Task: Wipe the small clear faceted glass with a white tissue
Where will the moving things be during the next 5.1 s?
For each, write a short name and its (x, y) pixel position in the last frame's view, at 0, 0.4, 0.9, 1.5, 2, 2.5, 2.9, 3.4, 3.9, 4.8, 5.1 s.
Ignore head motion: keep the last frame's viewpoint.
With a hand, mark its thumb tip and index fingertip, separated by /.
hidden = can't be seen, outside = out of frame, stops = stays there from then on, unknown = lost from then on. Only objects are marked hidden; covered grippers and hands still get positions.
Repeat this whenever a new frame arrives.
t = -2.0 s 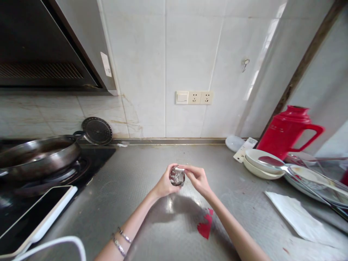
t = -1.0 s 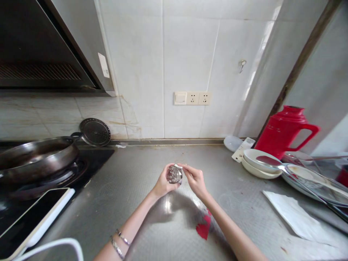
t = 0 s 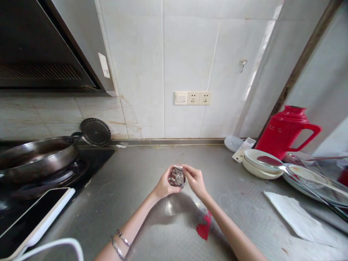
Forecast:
small clear faceted glass: (177, 177) (174, 174) (171, 174) (172, 174) (173, 171) (172, 172) (174, 175) (174, 176) (174, 175) (175, 176) (174, 173)
small folded white tissue: (178, 167) (177, 169) (172, 174) (171, 174) (173, 170) (175, 167) (176, 169) (176, 171) (175, 172) (177, 168) (174, 164)
left hand: (182, 190)/(178, 168) (180, 185)/(175, 166) (180, 183)/(174, 166) (180, 184)/(174, 166) (178, 179)/(175, 166) (177, 176)/(175, 167) (179, 178)/(176, 170) (180, 179)/(176, 170) (178, 178)/(174, 169) (177, 179)/(175, 169) (174, 173)/(175, 168)
right hand: (183, 169)/(177, 168) (182, 172)/(176, 169) (180, 177)/(172, 172) (179, 178)/(171, 174) (181, 175)/(173, 171) (183, 174)/(176, 169) (183, 174)/(175, 171) (184, 173)/(176, 172) (185, 173)/(176, 172) (184, 172)/(176, 169) (176, 183)/(174, 164)

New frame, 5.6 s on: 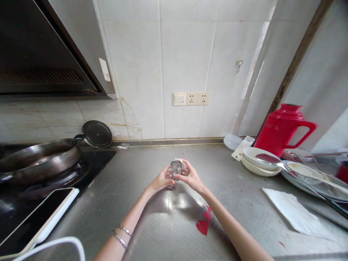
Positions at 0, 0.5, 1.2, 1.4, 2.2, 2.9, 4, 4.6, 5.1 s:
small clear faceted glass: (176, 170) (173, 171) (172, 172) (173, 174) (173, 175) (173, 176) (172, 175) (174, 176) (172, 172)
small folded white tissue: (179, 160) (174, 163) (174, 164) (174, 164) (174, 170) (171, 169) (170, 170) (173, 169) (173, 169)
left hand: (175, 182)/(175, 165) (180, 184)/(174, 166) (181, 182)/(174, 166) (182, 183)/(176, 167) (180, 184)/(175, 166) (182, 185)/(178, 166) (181, 181)/(176, 167) (183, 183)/(179, 170) (181, 178)/(176, 169)
right hand: (175, 176)/(178, 161) (173, 178)/(173, 163) (178, 175)/(174, 165) (177, 176)/(173, 164) (179, 177)/(172, 170) (176, 180)/(169, 169) (175, 182)/(169, 169) (177, 179)/(171, 167) (178, 180)/(173, 167)

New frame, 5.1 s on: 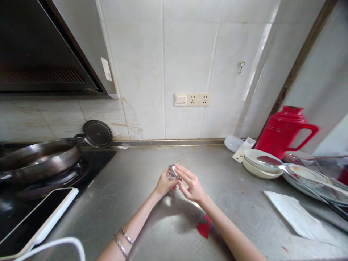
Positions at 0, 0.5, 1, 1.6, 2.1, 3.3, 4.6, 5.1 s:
right hand: (179, 181)/(174, 168) (176, 185)/(169, 173) (176, 183)/(169, 173) (182, 175)/(175, 167) (180, 179)/(174, 168) (173, 179)/(174, 164) (180, 179)/(174, 170) (182, 176)/(176, 169)

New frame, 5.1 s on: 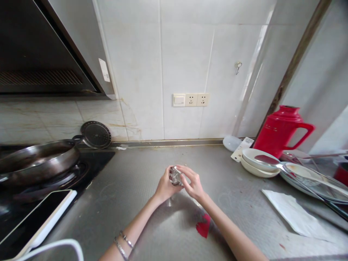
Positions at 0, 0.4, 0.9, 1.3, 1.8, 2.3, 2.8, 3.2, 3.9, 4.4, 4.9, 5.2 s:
small folded white tissue: (176, 169) (176, 169) (175, 168) (174, 168) (170, 174) (171, 177) (168, 174) (172, 172) (170, 170) (175, 163) (179, 165) (176, 167)
left hand: (183, 187)/(175, 167) (184, 188)/(177, 168) (185, 183)/(177, 169) (184, 181)/(176, 170) (181, 184)/(175, 170) (181, 184)/(176, 169) (179, 181)/(175, 169) (178, 180)/(175, 170) (179, 180)/(177, 172) (178, 173)/(177, 174) (180, 183)/(178, 172) (181, 185)/(173, 168)
right hand: (181, 176)/(174, 170) (180, 175)/(173, 169) (180, 175)/(174, 166) (179, 176)/(173, 167) (175, 183)/(168, 172) (175, 184)/(168, 173) (174, 186)/(168, 173) (177, 181)/(170, 171) (176, 182)/(169, 171) (173, 184)/(175, 162) (173, 179)/(175, 163) (171, 178)/(171, 166)

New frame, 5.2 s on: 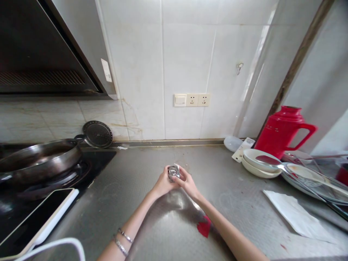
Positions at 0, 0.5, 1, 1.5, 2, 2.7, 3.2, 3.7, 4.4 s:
small folded white tissue: (177, 167) (174, 170) (176, 168) (173, 172) (174, 174) (177, 169) stops
right hand: (172, 177)/(172, 165) (177, 178)/(173, 169) (179, 178)/(175, 166) (178, 180)/(172, 170) (179, 180)/(172, 172) (182, 172)/(173, 168) stops

